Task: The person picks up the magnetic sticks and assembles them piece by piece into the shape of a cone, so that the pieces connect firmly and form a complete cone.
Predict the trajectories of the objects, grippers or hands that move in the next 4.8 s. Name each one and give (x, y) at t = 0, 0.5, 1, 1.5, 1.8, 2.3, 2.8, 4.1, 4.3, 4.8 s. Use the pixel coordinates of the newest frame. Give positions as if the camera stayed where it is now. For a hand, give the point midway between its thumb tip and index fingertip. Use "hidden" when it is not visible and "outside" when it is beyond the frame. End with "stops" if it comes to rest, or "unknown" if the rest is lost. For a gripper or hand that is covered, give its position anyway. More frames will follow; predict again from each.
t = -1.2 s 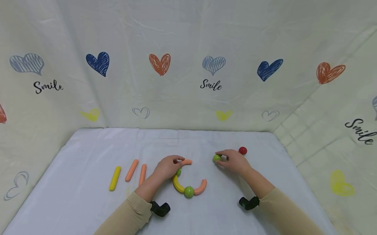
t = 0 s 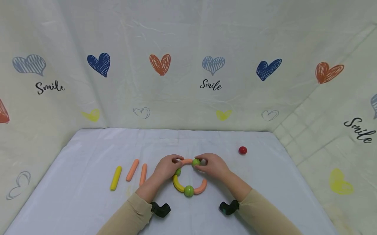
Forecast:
green magnetic ball: (178, 172) (178, 172) (178, 172) (178, 172) (178, 172) (178, 171) (178, 173) (178, 174) (177, 177) (181, 185)
green magnetic ball: (189, 191) (189, 191) (189, 191) (189, 191) (189, 191) (190, 190) (192, 190) (197, 188) (199, 187) (204, 182)
curved orange magnetic stick: (185, 162) (185, 162) (185, 162) (185, 162) (186, 161) (185, 162) (186, 163) (186, 165) (184, 166) (181, 171)
curved orange magnetic stick: (201, 188) (201, 188) (201, 188) (201, 188) (201, 189) (200, 187) (201, 182) (202, 176) (202, 174) (200, 170)
curved yellow magnetic stick: (177, 184) (177, 184) (177, 184) (177, 184) (177, 184) (178, 184) (179, 185) (183, 187) (184, 188) (194, 190)
right hand: (200, 165) (202, 163) (206, 175) (209, 186) (207, 190) (205, 189) (205, 185) (207, 185) (207, 182) (207, 174)

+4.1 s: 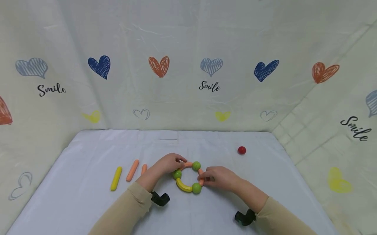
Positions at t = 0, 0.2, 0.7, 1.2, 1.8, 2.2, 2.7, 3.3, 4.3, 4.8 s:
green magnetic ball: (196, 166) (195, 165) (190, 165) stops
green magnetic ball: (177, 174) (177, 177) (181, 185) (180, 181) stops
green magnetic ball: (196, 188) (198, 187) (204, 182) stops
curved orange magnetic stick: (201, 176) (201, 174) (200, 170) stops
curved yellow magnetic stick: (183, 187) (184, 188) (194, 190) (191, 187) stops
straight orange magnetic stick: (144, 169) (144, 169) (144, 169) (144, 169) (144, 169) (144, 169) (144, 169) (145, 175) (155, 165) (170, 158)
left hand: (190, 165) (189, 166) (187, 170) (186, 167) (185, 166) (166, 162) (151, 166) (152, 170) (162, 162) (176, 155)
right hand: (206, 184) (206, 182) (206, 174) (206, 170) (203, 167) stops

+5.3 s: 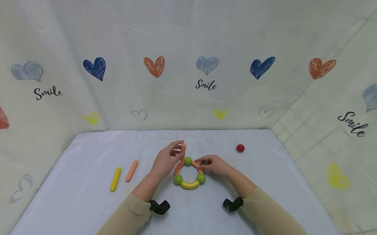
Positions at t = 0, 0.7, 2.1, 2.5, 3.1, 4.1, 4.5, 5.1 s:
straight orange magnetic stick: (131, 171) (131, 171) (131, 171) (131, 171) (131, 171) (134, 166) (143, 166) (168, 169)
left hand: (188, 148) (194, 149) (170, 152) (147, 158) (138, 162) (142, 163) (152, 161) (176, 165)

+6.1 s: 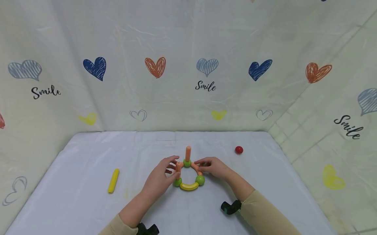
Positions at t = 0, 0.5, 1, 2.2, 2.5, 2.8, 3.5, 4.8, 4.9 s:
green magnetic ball: (177, 182) (177, 182) (177, 182) (172, 164) (172, 162) stops
green magnetic ball: (200, 180) (200, 180) (200, 180) (185, 180) stops
curved orange magnetic stick: (181, 165) (181, 165) (181, 165) (182, 158) stops
curved yellow magnetic stick: (189, 187) (189, 187) (189, 187) (174, 176) stops
straight orange magnetic stick: (178, 170) (178, 170) (178, 170) (173, 154) (174, 152) stops
left hand: (185, 166) (178, 174) (180, 183) (173, 164) (173, 161) (172, 162) (137, 169) (122, 176) (122, 176)
right hand: (201, 167) (201, 167) (201, 168) (198, 173) stops

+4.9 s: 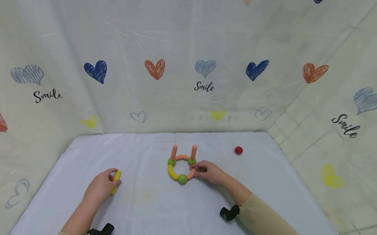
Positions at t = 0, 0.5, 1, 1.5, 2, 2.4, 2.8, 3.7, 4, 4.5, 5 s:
straight yellow magnetic stick: (116, 181) (122, 177) (142, 175) (172, 167) (184, 167) stops
left hand: (123, 177) (128, 173) (148, 171) (177, 165) (191, 164) (192, 165) (192, 165) (182, 153) (176, 156) (177, 170) (178, 171)

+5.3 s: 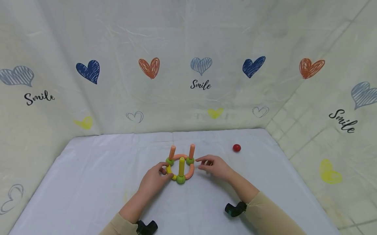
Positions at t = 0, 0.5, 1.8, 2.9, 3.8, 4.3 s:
red magnetic ball: (237, 148) (237, 148) (237, 146) (216, 143) (193, 141) (193, 141)
right hand: (202, 165) (227, 155) (240, 147) (220, 143) (197, 142) (196, 142)

